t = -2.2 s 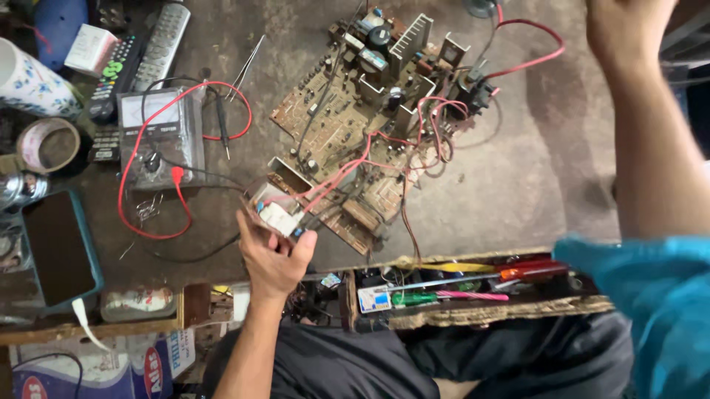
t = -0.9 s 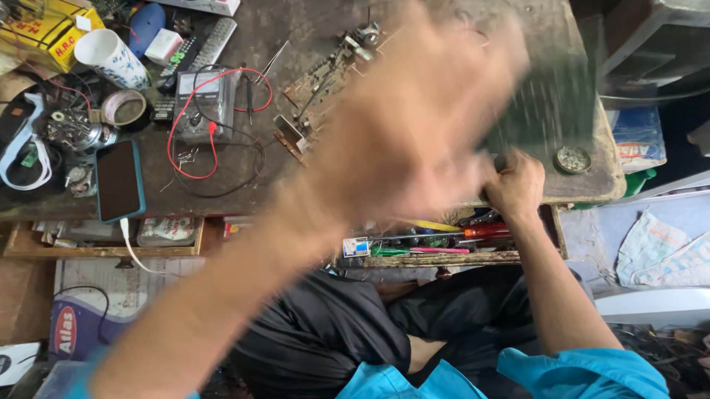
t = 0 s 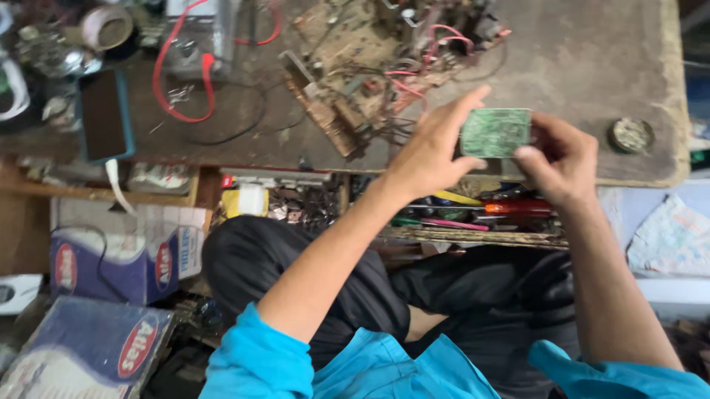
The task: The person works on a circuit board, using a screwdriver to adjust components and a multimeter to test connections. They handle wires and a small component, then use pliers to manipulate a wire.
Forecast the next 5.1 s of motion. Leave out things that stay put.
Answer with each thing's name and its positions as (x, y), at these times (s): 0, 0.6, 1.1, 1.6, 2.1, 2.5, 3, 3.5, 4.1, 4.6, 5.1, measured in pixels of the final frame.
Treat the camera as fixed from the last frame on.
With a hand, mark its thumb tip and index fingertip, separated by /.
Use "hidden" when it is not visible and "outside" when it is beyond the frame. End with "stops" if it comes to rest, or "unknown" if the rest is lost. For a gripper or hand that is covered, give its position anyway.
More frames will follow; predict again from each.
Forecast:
small green circuit board with white socket: (495, 133) (480, 136) (479, 135) (476, 132) (476, 134) (479, 158) (478, 172) stops
left hand: (483, 168)/(484, 88) (464, 170)/(462, 105) (467, 169)/(456, 114) (468, 169)/(454, 111) (463, 162)/(459, 115) (456, 166)/(459, 127) (450, 158)/(462, 124) (461, 166)/(463, 123) (461, 170)/(461, 120) (453, 166)/(457, 120) (461, 171)/(463, 153)
right hand: (516, 150)/(522, 121) (491, 165)/(511, 116) (490, 166)/(508, 116) (487, 160)/(502, 122) (498, 154)/(508, 119) (518, 180)/(522, 178) (490, 203)/(492, 196) (488, 206)/(491, 197) (483, 208)/(486, 198) (476, 217)/(476, 201) (464, 229)/(463, 202)

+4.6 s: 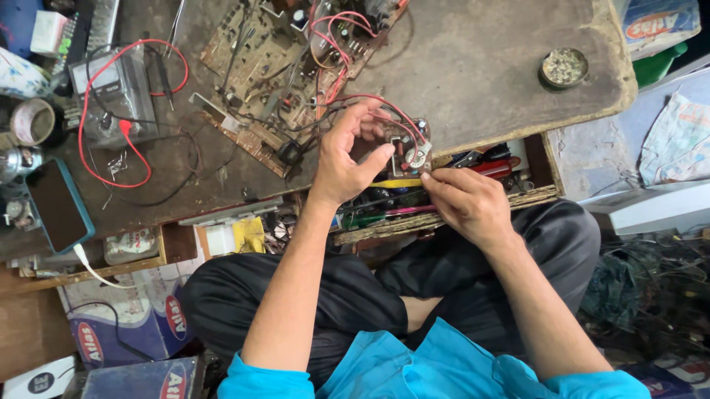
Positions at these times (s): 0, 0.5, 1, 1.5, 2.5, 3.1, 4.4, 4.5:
small green circuit board with white socket: (408, 153) (411, 153) (406, 155) (408, 159) (409, 159) (400, 145) (389, 117) (389, 116)
long screwdriver with red-orange handle: (479, 171) (479, 171) (479, 171) (479, 171) (479, 171) (479, 171) (447, 183) (445, 180)
left hand: (390, 149)/(377, 102) (394, 153)/(392, 134) (386, 147)/(392, 132) (394, 153)/(394, 134) (395, 152)/(396, 135) (383, 122)/(384, 119) (397, 134)/(375, 93) (397, 134)/(374, 93)
right hand: (431, 192)/(424, 177) (421, 207)/(409, 183) (422, 200)/(426, 190) (420, 181)/(413, 176) (421, 178)/(412, 183) (420, 187)/(412, 184) (490, 187)/(483, 179) (488, 183)/(480, 174)

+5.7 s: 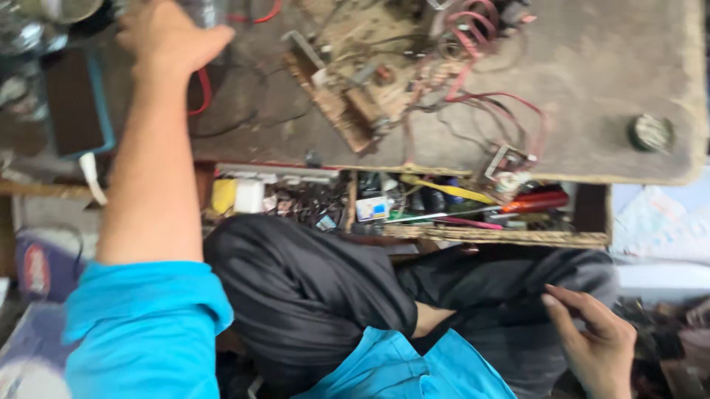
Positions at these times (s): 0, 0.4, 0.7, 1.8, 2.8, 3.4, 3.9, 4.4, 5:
small green circuit board with white socket: (508, 173) (508, 173) (508, 173) (508, 173) (508, 173) (508, 173) (508, 173) (488, 172) (466, 159)
gray analog multimeter: (202, 22) outside outside outside (602, 104) (574, 117) stops
test probe with red lead: (239, 16) (239, 16) (304, 68) (563, 278) (557, 159) (475, 257) (473, 286) (445, 168) (412, 164)
test probe with black lead: hidden hidden hidden outside hidden outside (616, 255) (504, 227) (478, 211)
left hand: (223, 33)/outside (192, 19)/outside (75, 63)/outside (662, 216)/(666, 109) (629, 172)/(635, 160) (504, 345)/(523, 339) (488, 289)/(509, 258) (462, 161)/(467, 156) (429, 158)/(430, 147)
right hand: (550, 299)/(555, 288) (530, 292)/(534, 281) (497, 272)/(500, 260) outside (610, 184)/(625, 174) outside (504, 316)/(530, 308) (478, 213)/(498, 196) (449, 185)/(473, 176)

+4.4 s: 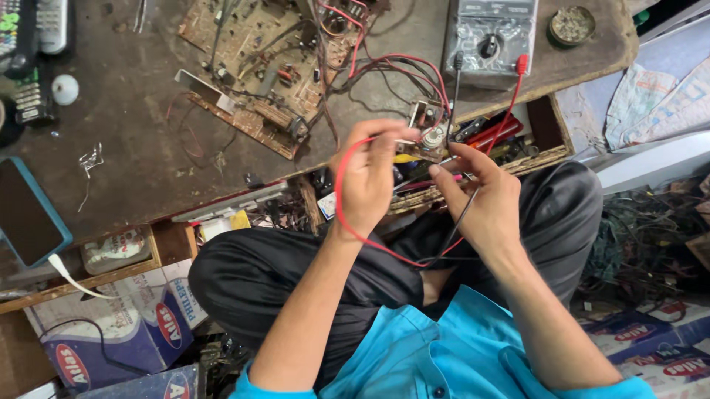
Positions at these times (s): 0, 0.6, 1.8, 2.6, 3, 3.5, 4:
small green circuit board with white socket: (428, 131) (403, 126) (334, 127) (343, 134) stops
test probe with red lead: (394, 140) (356, 148) (325, 126) (321, 169) (349, 154) stops
test probe with black lead: (468, 177) (437, 171) (550, 170) (478, 222) (425, 184) (402, 174) (404, 133)
left hand: (391, 132)/(397, 124) (356, 142)/(355, 130) (333, 128)/(324, 117) (326, 174)/(313, 161) (357, 159)/(344, 145) (355, 162)/(342, 151) (350, 166)/(345, 148)
right hand: (437, 173)/(452, 148) (399, 156)/(420, 138) (519, 137)/(530, 140) (555, 169)/(481, 204) (434, 190)/(442, 180) (397, 177)/(402, 168) (379, 153)/(390, 124)

